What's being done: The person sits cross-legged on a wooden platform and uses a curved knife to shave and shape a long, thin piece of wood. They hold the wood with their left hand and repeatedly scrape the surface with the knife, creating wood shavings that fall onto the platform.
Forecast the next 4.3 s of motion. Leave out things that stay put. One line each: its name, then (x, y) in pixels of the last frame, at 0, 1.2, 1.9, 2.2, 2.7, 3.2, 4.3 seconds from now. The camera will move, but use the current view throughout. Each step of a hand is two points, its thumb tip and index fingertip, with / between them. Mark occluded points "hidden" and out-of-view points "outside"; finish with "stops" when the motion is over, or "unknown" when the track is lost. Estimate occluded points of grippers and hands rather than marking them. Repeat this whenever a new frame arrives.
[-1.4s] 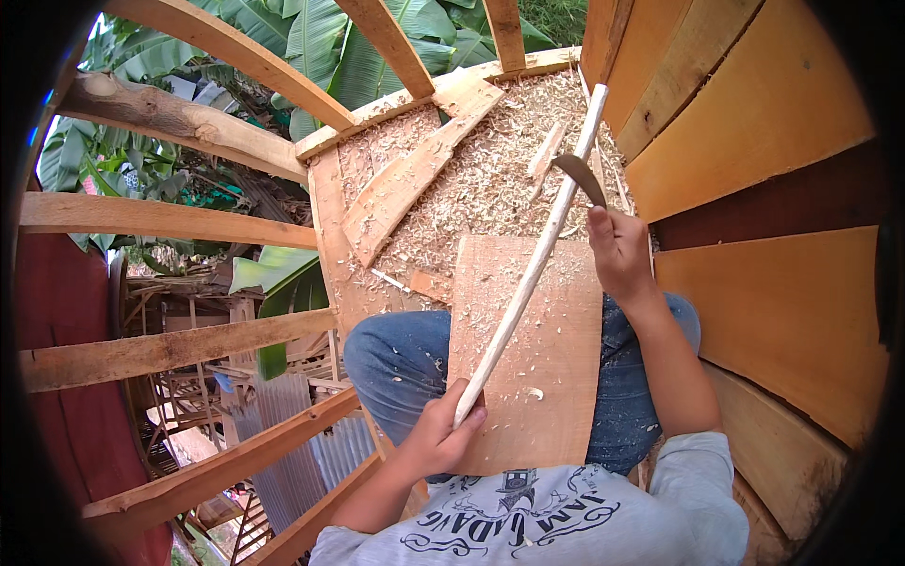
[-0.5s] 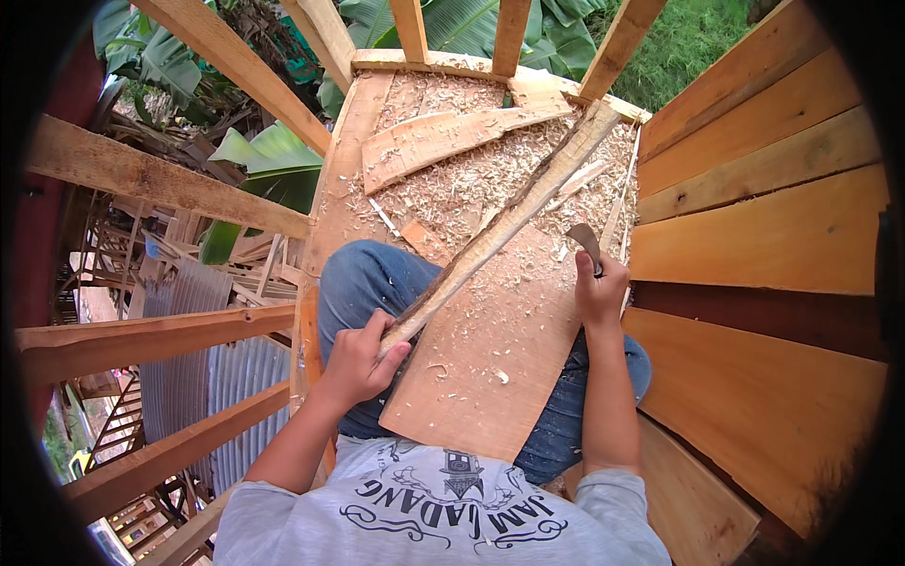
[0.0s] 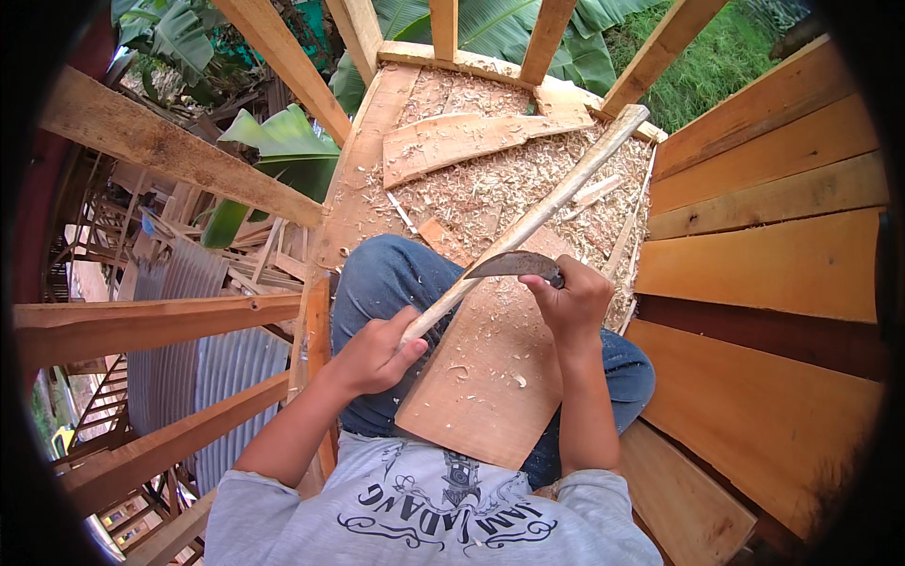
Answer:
long thin wooden stick: (523, 226) (526, 219) (546, 242) (526, 215) (511, 206) (516, 207) (519, 201)
curved knife: (520, 263) (508, 264) (650, 212) (587, 255) (512, 244) (657, 227) (602, 250)
right hand: (511, 276)/(563, 289) (499, 281)/(542, 299) (625, 241)/(627, 280) (583, 269)/(604, 296) (505, 258)/(555, 277) (649, 247)/(644, 281) (607, 265)/(615, 295)

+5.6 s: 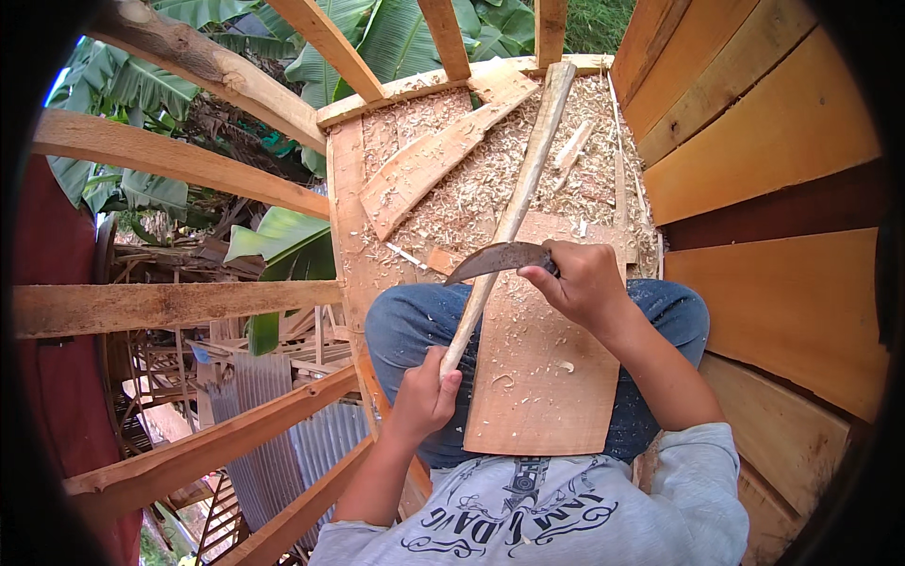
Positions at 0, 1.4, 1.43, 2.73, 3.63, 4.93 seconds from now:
long thin wooden stick: (513, 215) (500, 215) (503, 219) (503, 228) (509, 295) (525, 316)
curved knife: (506, 256) (528, 160) (542, 155) (500, 256) (551, 261) (493, 366)
left hand: (459, 370)/(452, 358) (460, 369)/(451, 360) (461, 369)/(452, 360) (456, 372)/(448, 364) (432, 415)/(420, 418) (438, 426)/(427, 430)
right hand: (516, 277)/(559, 273) (530, 235)/(557, 239) (543, 212)/(564, 228) (541, 210)/(564, 211) (587, 341)/(576, 306) (545, 403)/(539, 386)

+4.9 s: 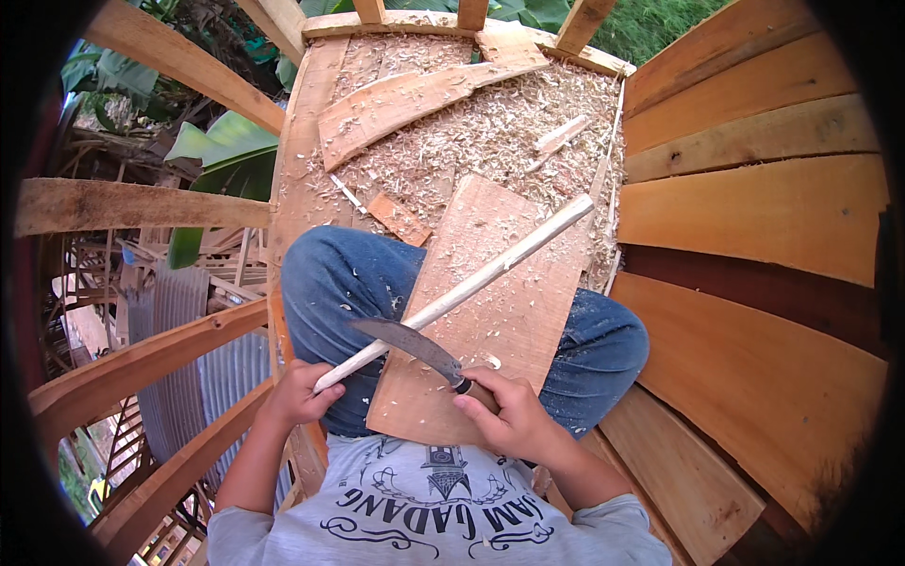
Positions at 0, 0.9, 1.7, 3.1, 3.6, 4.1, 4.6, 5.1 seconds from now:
long thin wooden stick: (460, 293) (463, 300) (459, 294) (459, 294) (462, 289) (470, 296) (475, 285) (470, 270)
curved knife: (416, 344) (527, 282) (509, 282) (531, 267) (427, 332) (523, 277) (543, 304) (492, 293)
left hand: (342, 390)/(330, 392) (342, 390)/(332, 390) (344, 390)/(334, 390) (341, 389)/(332, 388) (344, 388)/(333, 387) (354, 387)/(345, 387) (365, 390)/(349, 383) (365, 390)/(345, 383)
right hand: (464, 399)/(462, 377) (535, 366)/(534, 348) (519, 380)/(507, 364) (538, 355)/(529, 348) (491, 380)/(488, 362) (524, 366)/(530, 349) (536, 351)/(544, 355) (503, 327)/(543, 340)

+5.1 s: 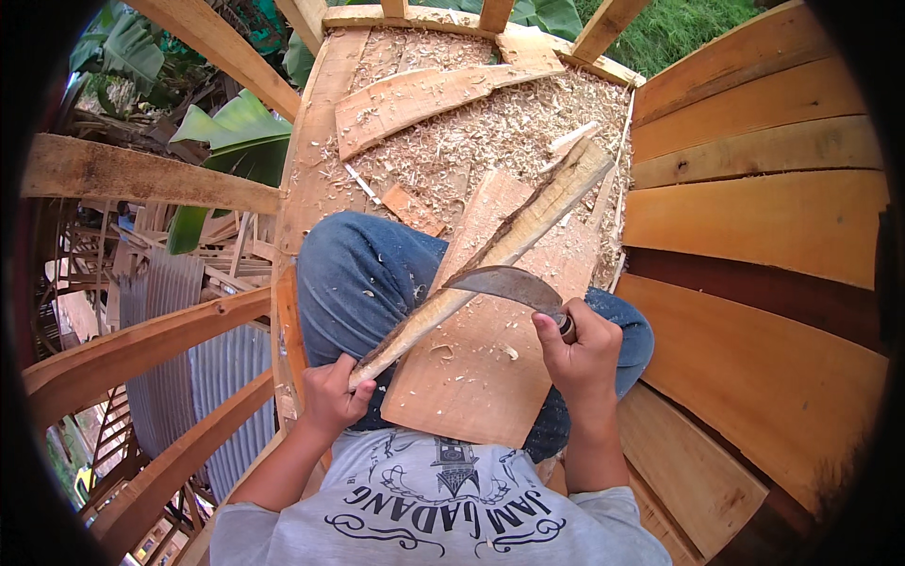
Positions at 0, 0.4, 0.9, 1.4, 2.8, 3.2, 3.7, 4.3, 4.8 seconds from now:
long thin wooden stick: (485, 263) (486, 266) (472, 285) (491, 267) (471, 259) (468, 255) stops
curved knife: (512, 284) (610, 199) (609, 193) (586, 235) (475, 282) (526, 215) (518, 218) (522, 205) (523, 198)
right hand: (523, 318)/(560, 331) (617, 227)/(630, 264) (597, 231)/(622, 265) (581, 252)/(601, 285) (511, 280)/(561, 289) (525, 260)/(570, 278) (524, 254)/(571, 273) (524, 246)/(569, 261) (525, 240)/(571, 255)

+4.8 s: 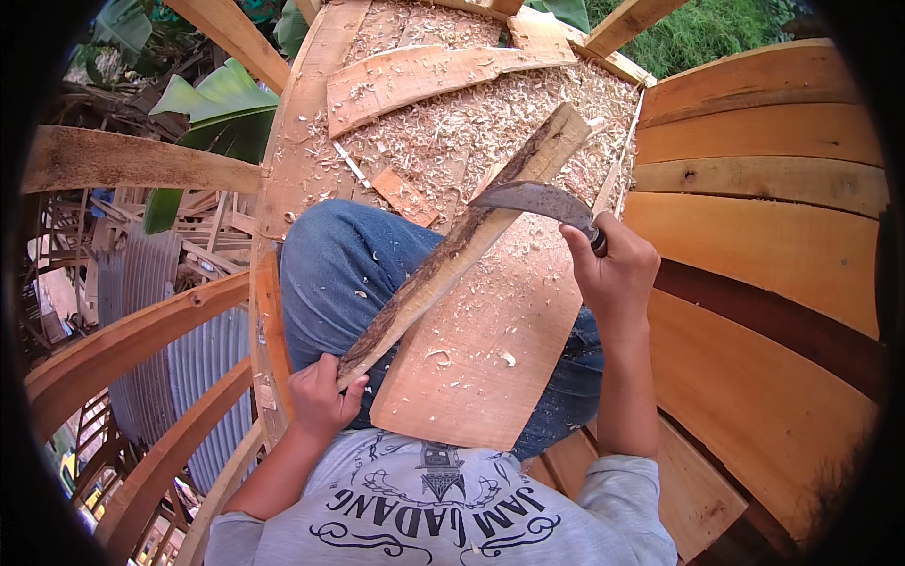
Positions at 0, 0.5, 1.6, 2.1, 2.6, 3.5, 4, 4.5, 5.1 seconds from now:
long thin wooden stick: (467, 245) (465, 244) (467, 236) (475, 243) (462, 229) (463, 227) (462, 227) (472, 234) (451, 221)
curved knife: (540, 200) (511, 217) (489, 237) (641, 193) (484, 229) (658, 180) (499, 213) (730, 157) (472, 229)
right hand: (539, 245)/(583, 265) (562, 221)/(589, 248) (503, 272)/(551, 290) (621, 229)/(633, 267) (499, 251)/(560, 265) (639, 218)/(642, 260) (504, 244)/(564, 262) (695, 189)/(684, 240) (487, 250)/(554, 263)

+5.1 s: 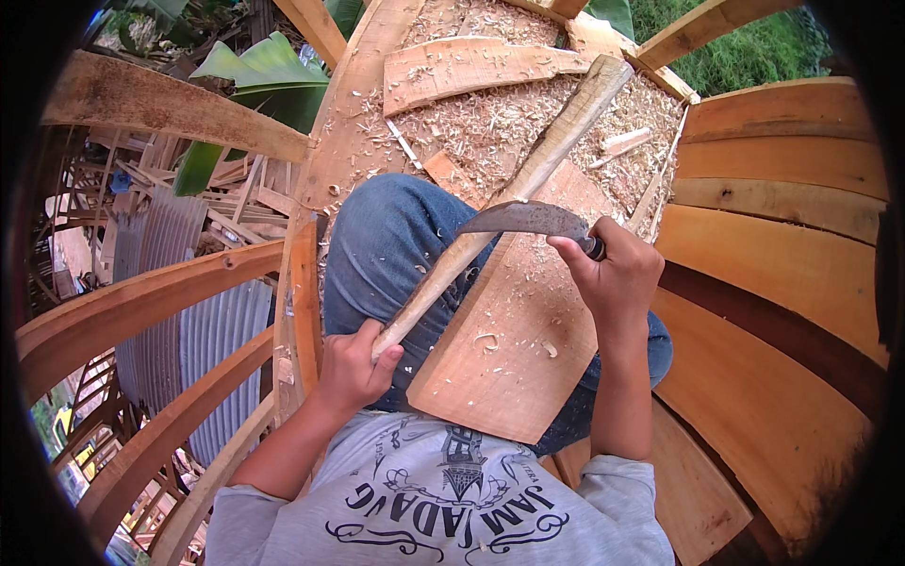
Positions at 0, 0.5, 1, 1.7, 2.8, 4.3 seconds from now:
long thin wooden stick: (503, 209) (519, 223) (511, 214) (502, 212) (501, 208) (521, 138)
curved knife: (529, 218) (600, 228) (654, 156) (509, 233) (656, 175) (612, 187)
left hand: (403, 347)/(381, 345) (405, 351)/(381, 347) (403, 352)/(379, 346) (413, 346)/(385, 343) (402, 347)/(378, 341) (426, 310)/(403, 299)
right hand: (543, 240)/(603, 260) (602, 252)/(630, 285) (655, 193)/(656, 237) (525, 252)/(586, 268) (662, 203)/(668, 236) (601, 230)/(595, 241)

